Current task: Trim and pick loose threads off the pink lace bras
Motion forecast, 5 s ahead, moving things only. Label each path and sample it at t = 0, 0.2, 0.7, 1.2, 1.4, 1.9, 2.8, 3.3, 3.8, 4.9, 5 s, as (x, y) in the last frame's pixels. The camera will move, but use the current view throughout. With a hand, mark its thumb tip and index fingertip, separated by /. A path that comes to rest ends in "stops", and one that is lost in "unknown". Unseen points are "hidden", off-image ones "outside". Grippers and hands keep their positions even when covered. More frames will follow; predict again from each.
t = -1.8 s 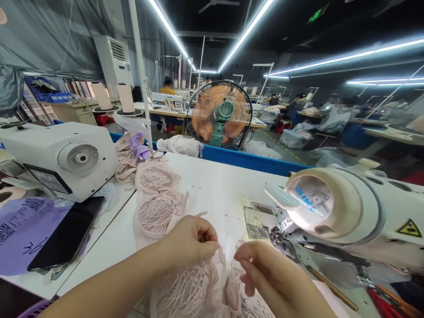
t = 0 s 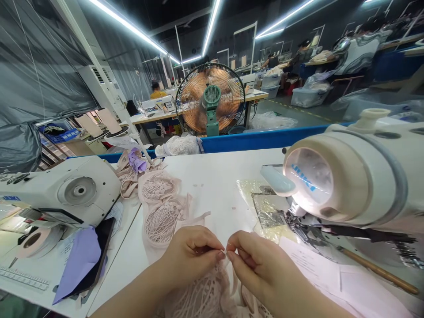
pink lace bra: (215, 295) (217, 295) (224, 291) (218, 289) (218, 291) (219, 291) (220, 290) (221, 291) (221, 291) (224, 299) (225, 298)
left hand: (223, 253)/(229, 257) (226, 253)/(229, 258) (221, 251)/(221, 255) (222, 247)/(223, 251) (223, 247)/(223, 250) (227, 250)/(226, 251) (223, 248)/(226, 254) (224, 250)/(225, 254) (223, 254)/(226, 256) (232, 268)/(231, 272) (232, 269)/(232, 274)
right hand: (232, 252)/(233, 264) (234, 252)/(234, 263) (249, 246)/(246, 249) (244, 261)/(240, 276) (242, 256)/(239, 271) (242, 257)/(238, 271) (248, 259)/(240, 272) (246, 259)/(240, 271) (248, 261)/(240, 275) (253, 267)/(241, 282) (252, 266)/(243, 283)

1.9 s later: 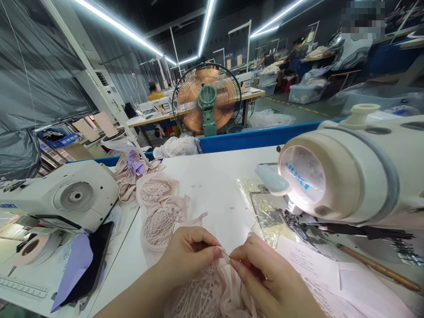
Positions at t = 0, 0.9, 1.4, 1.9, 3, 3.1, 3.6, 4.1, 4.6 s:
pink lace bra: (216, 295) (216, 294) (218, 295) (218, 295) (220, 303) stops
left hand: (223, 252)/(223, 253) (220, 251)/(222, 256) (220, 252)/(222, 257) (219, 256)/(223, 258) (228, 271)/(227, 275) (228, 272)/(228, 277) (226, 274)/(231, 277) (226, 275)/(230, 280) (227, 277)/(230, 281)
right hand: (238, 259)/(235, 273) (244, 261)/(237, 275) (243, 261)/(237, 273) (245, 263)/(237, 277) (249, 269)/(238, 285) (248, 268)/(239, 286) (249, 272)/(239, 288) (251, 274)/(241, 290) (252, 274)/(240, 288)

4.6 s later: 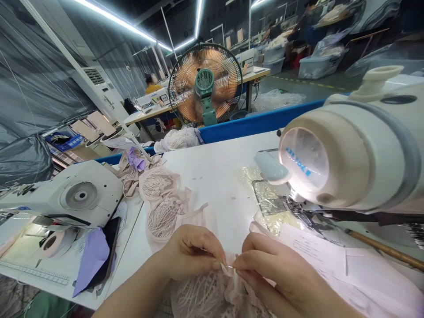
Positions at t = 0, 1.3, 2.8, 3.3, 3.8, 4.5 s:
pink lace bra: (217, 295) (217, 302) (210, 293) (209, 289) (200, 294) (196, 287)
left hand: (224, 268)/(227, 271) (228, 272)/(226, 273) (197, 232)/(200, 235) (192, 224)/(194, 228) (200, 231)/(200, 235) (202, 233)/(201, 236)

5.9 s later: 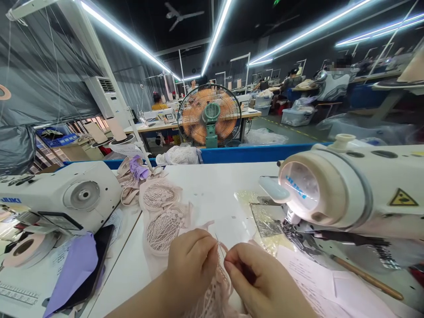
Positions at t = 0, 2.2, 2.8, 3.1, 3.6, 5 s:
pink lace bra: (215, 297) (232, 302) (231, 305) (231, 304) (231, 303) (221, 302)
left hand: (210, 245)/(219, 247) (226, 260)/(227, 267) (232, 261)/(233, 269) (231, 263)/(233, 270) (231, 264)/(234, 268) (229, 269)/(229, 273)
right hand: (229, 260)/(232, 278) (273, 280)/(267, 282) (251, 254)/(241, 266) (253, 253)/(243, 264) (253, 254)/(243, 266) (241, 257)/(236, 272)

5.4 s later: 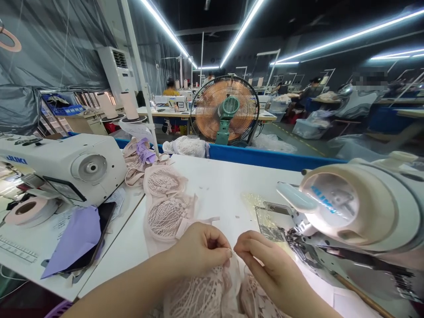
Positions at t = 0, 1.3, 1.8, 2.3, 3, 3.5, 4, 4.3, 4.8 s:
pink lace bra: (220, 293) (221, 289) (215, 292) (213, 286) (213, 285) (213, 287) (214, 288) stops
left hand: (231, 255)/(231, 262) (211, 226)/(214, 231) (220, 230)/(219, 234) (222, 230)/(222, 235) (223, 232)/(223, 234) (223, 233)/(223, 235) (218, 232)/(221, 236) stops

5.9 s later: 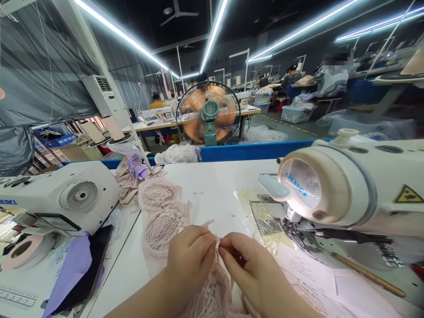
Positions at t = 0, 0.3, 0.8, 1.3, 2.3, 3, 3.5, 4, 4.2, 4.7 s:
pink lace bra: (215, 299) (215, 297) (214, 295) (214, 296) (217, 299) (226, 300) (227, 300) (221, 303) (218, 300) (223, 300)
left hand: (211, 243)/(219, 242) (210, 242)/(218, 243) (210, 241)/(219, 242) (211, 243)/(222, 243) (215, 243)/(220, 249) (219, 248)/(217, 251) (217, 247)/(217, 250) (221, 249)/(220, 253) (220, 246)/(221, 252) (226, 254)/(226, 256)
right hand: (225, 250)/(225, 262) (223, 248)/(219, 259) (225, 250)/(222, 267) (227, 249)/(220, 263) (226, 242)/(228, 249) unknown

